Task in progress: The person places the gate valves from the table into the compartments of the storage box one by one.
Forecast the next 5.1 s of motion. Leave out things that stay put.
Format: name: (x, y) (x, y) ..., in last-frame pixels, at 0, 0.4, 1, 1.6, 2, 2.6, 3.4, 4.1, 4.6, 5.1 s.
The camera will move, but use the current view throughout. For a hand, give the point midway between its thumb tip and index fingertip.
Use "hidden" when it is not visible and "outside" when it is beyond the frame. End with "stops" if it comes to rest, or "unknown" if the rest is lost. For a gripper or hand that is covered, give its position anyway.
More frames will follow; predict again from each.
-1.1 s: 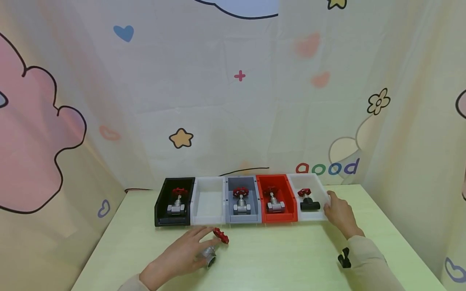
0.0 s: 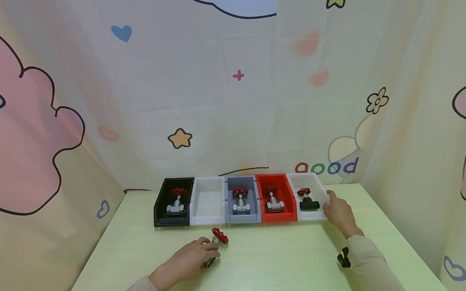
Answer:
silver gate valve with red handwheel: (214, 247) (214, 246) (214, 246) (215, 248) (213, 244) (206, 230) (201, 211) (199, 195) (200, 190) (203, 187)
left hand: (217, 253) (216, 253) (216, 253) (217, 256) (214, 252) (209, 239) (205, 222) (207, 205) (210, 199) (214, 196)

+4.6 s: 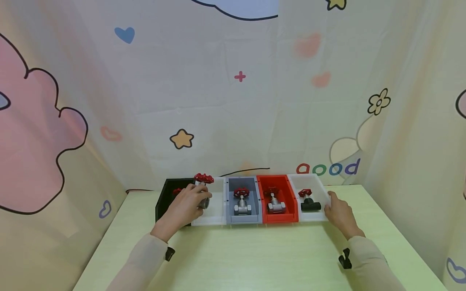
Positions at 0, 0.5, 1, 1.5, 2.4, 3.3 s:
silver gate valve with red handwheel: (202, 190) (204, 188) (209, 192) (210, 195) (212, 200) (212, 201)
left hand: (212, 199) (215, 196) (219, 197) (219, 200) (220, 202) (221, 203)

